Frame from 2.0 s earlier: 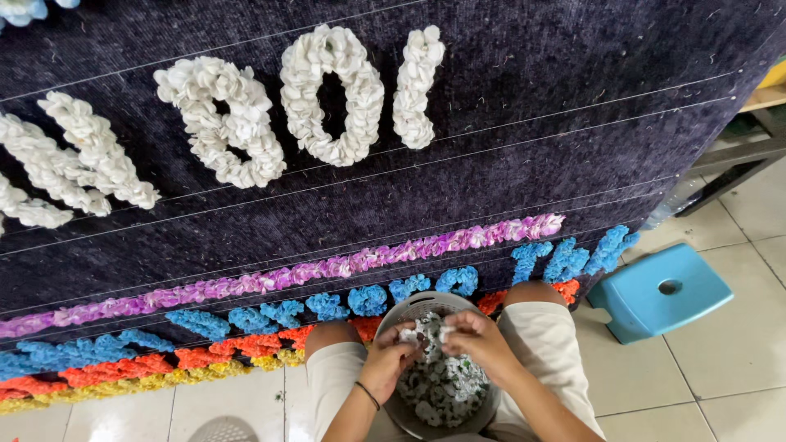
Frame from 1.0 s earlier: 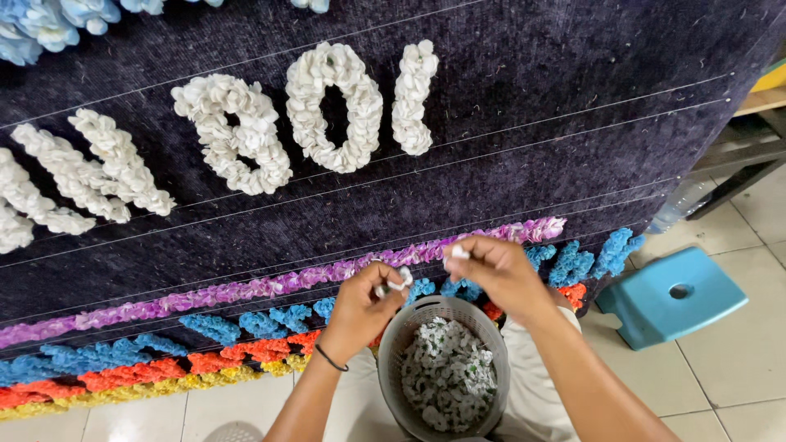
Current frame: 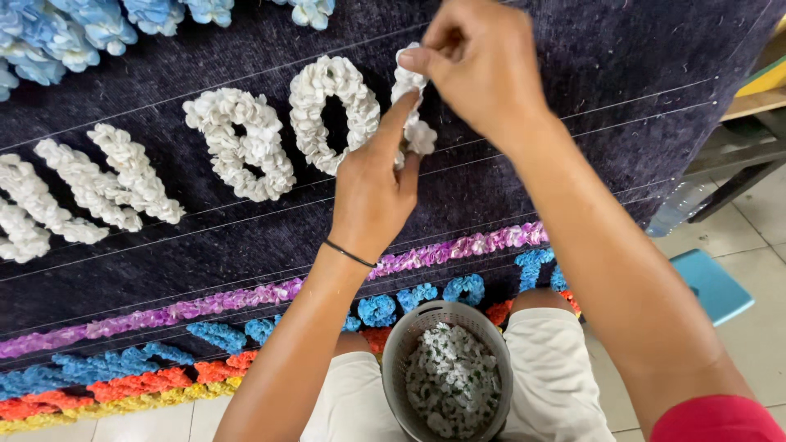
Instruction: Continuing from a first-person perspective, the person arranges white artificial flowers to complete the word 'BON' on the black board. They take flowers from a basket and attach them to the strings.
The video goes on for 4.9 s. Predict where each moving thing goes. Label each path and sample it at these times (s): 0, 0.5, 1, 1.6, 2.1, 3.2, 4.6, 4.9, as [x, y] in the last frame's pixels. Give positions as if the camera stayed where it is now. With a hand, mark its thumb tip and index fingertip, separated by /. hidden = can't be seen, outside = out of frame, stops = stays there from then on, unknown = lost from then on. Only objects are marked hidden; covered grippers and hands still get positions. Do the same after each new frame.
small bunch of white artificial flowers: [419, 136] [376, 148] [404, 149] [442, 197] [446, 185] hidden hidden hidden
left hand: [410, 162]/[416, 102] [406, 138]/[416, 132] [395, 134]/[407, 133] [460, 206]/[466, 191] [456, 195]/[465, 183] [480, 315]/[478, 332] [446, 343]/[451, 350] [447, 343]/[449, 355]
right hand: [400, 64]/[431, 64] [437, 38]/[448, 48] [420, 73]/[460, 79] [466, 144]/[466, 148] [461, 136]/[466, 142] [496, 126]/[513, 134] [453, 342]/[463, 342] [453, 343]/[450, 333]

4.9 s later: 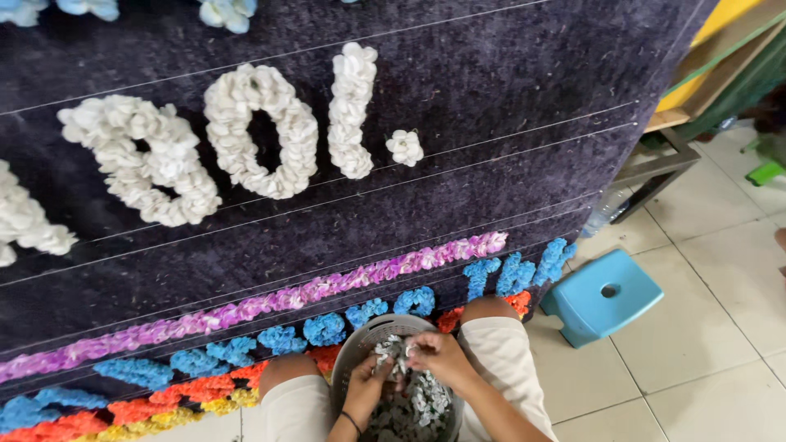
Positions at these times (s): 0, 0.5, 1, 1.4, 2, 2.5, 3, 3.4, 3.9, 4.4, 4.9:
small bunch of white artificial flowers: [383, 356] [384, 358] [395, 239] [380, 207] [405, 184] [398, 187] [384, 193] [381, 180] [377, 175] [368, 158] [366, 177]
white artificial flower: hidden [410, 333] [406, 141] [399, 133] [398, 133] [398, 133] hidden hidden hidden hidden hidden
white artificial flower: hidden hidden hidden hidden [414, 122] [398, 115] [403, 122] hidden hidden hidden hidden
left hand: [397, 356]/[400, 369] [385, 347]/[396, 352] [379, 227]/[395, 236] [364, 190]/[377, 205] [408, 185]/[403, 139] [390, 172]/[405, 181] [384, 171]/[411, 167] [378, 164]/[386, 160] [393, 184]/[400, 150] [377, 165]/[362, 101] [379, 186]/[373, 107]
right hand: [404, 357]/[401, 346] [411, 347]/[407, 343] [413, 141]/[413, 142] [404, 132]/[416, 137] [425, 125]/[430, 129] [401, 121]/[419, 124] [405, 123]/[407, 124] [406, 125]/[421, 123] [401, 102]/[405, 108] [405, 120]/[412, 124] [407, 88]/[415, 103]

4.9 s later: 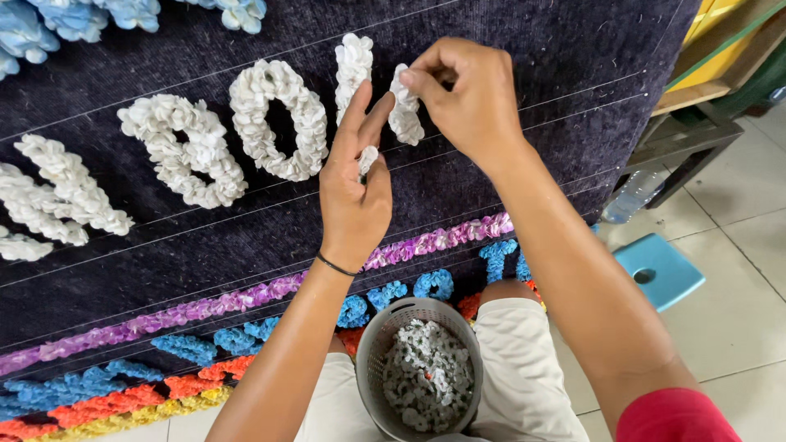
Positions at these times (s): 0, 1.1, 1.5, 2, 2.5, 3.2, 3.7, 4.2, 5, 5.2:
white artificial flower: hidden hidden hidden hidden hidden hidden [422, 329] [438, 69] [429, 43] [422, 30]
small bunch of white artificial flowers: hidden hidden hidden hidden hidden [402, 368] [402, 344] [394, 188] [392, 137] [391, 122]
left hand: [382, 168]/[368, 95] [415, 202]/[419, 178] [379, 128]/[397, 109] [426, 222]/[427, 190] [461, 426]/[454, 414] [412, 362]/[415, 357] [407, 357]/[410, 337] [395, 192]/[398, 172] [415, 128]/[392, 61] [409, 141]/[405, 98]
right hand: [404, 78]/[412, 91] [402, 72]/[403, 76] [404, 84]/[416, 77] [410, 61]/[421, 72] [404, 301]/[411, 304] [414, 356]/[413, 363] [425, 339]/[414, 327] [442, 71]/[444, 76] [439, 41]/[442, 47] [429, 29]/[434, 33]

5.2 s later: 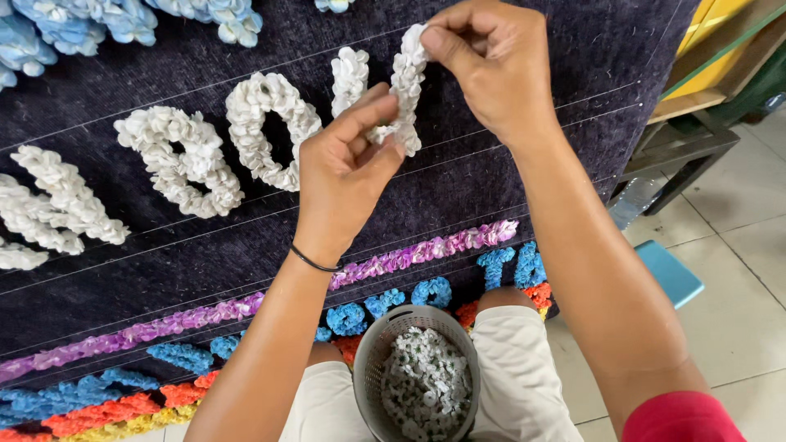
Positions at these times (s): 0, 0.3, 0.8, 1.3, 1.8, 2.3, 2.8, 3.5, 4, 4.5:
white artificial flower: [416, 42] [414, 49] [407, 58] hidden hidden hidden hidden hidden hidden hidden
white artificial flower: hidden hidden [425, 75] [413, 42] stops
left hand: [403, 152]/[399, 109] [393, 140]/[397, 121] [411, 134]/[414, 118] [400, 136]/[397, 109] [413, 233]/[396, 188] [414, 276]/[413, 249] [436, 383]/[436, 365] [453, 433]/[450, 426] [435, 374]/[438, 372] [406, 360]/[404, 355]
right hand: [423, 40]/[428, 45] [421, 49]/[428, 54] [425, 72]/[431, 80] [417, 49]/[460, 40] [372, 99]/[374, 100] [349, 92]/[367, 110] [440, 86]/[430, 88] [421, 221]/[421, 219] [427, 369]/[423, 371] [422, 335]/[418, 332]

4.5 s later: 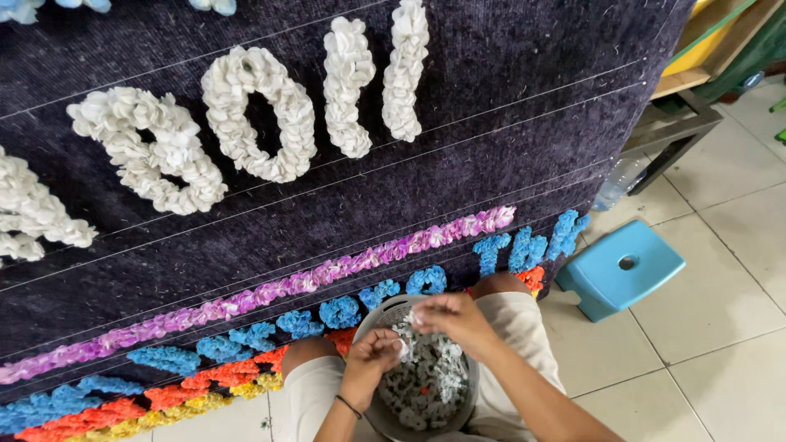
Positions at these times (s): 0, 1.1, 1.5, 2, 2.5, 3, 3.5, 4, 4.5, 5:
white artificial flower: [402, 349] [335, 144] [369, 84] [376, 85] [376, 85] [376, 85] [376, 85] hidden hidden hidden
white artificial flower: hidden hidden hidden hidden hidden hidden hidden [409, 277] [382, 108] [367, 78]
left hand: [403, 348]/[400, 343] [356, 159]/[309, 104] [375, 201]/[356, 157] [450, 394]/[437, 354] [429, 420]/[429, 390] [425, 402]/[436, 389] [411, 362]/[417, 336] [374, 98]/[382, 96] [360, 180]/[357, 182] [352, 160]/[350, 134]
right hand: [418, 323]/[415, 320] [348, 144]/[357, 123] [366, 93]/[375, 107] [386, 278]/[395, 285] [437, 385]/[441, 385] [431, 401]/[430, 382] [406, 345]/[408, 348] [407, 288]/[405, 274] [389, 108]/[389, 113] [366, 79]/[399, 91]

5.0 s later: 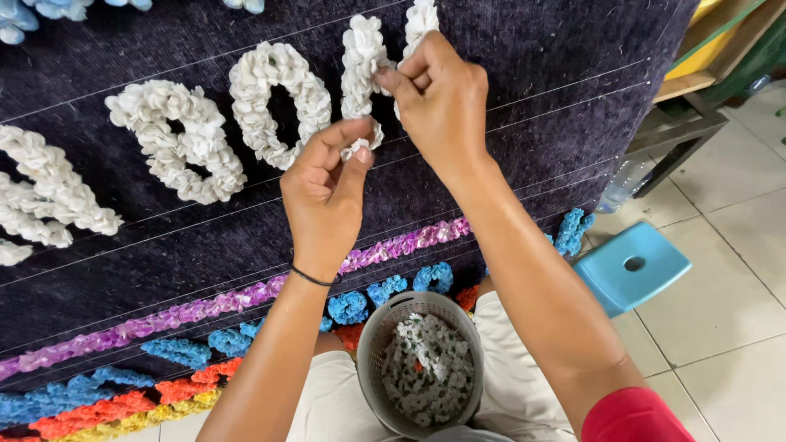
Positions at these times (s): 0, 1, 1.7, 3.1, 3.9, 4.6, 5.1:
white artificial flower: [382, 79] [387, 96] [387, 96] [387, 96] hidden hidden hidden
white artificial flower: hidden hidden hidden [396, 288] [384, 181] [445, 11] [452, 14]
left hand: [368, 156]/[365, 131] [442, 320]/[442, 311] [426, 350]/[432, 353] [403, 299]/[410, 289] [388, 198]/[384, 161] [456, 416]/[440, 380] [437, 397]/[431, 399]
right hand: [381, 79]/[413, 90] [424, 148]/[446, 165] [418, 354]/[411, 358] [411, 152]/[407, 154] [389, 183]/[395, 179] outside/[466, 5] [425, 253]/[436, 257]

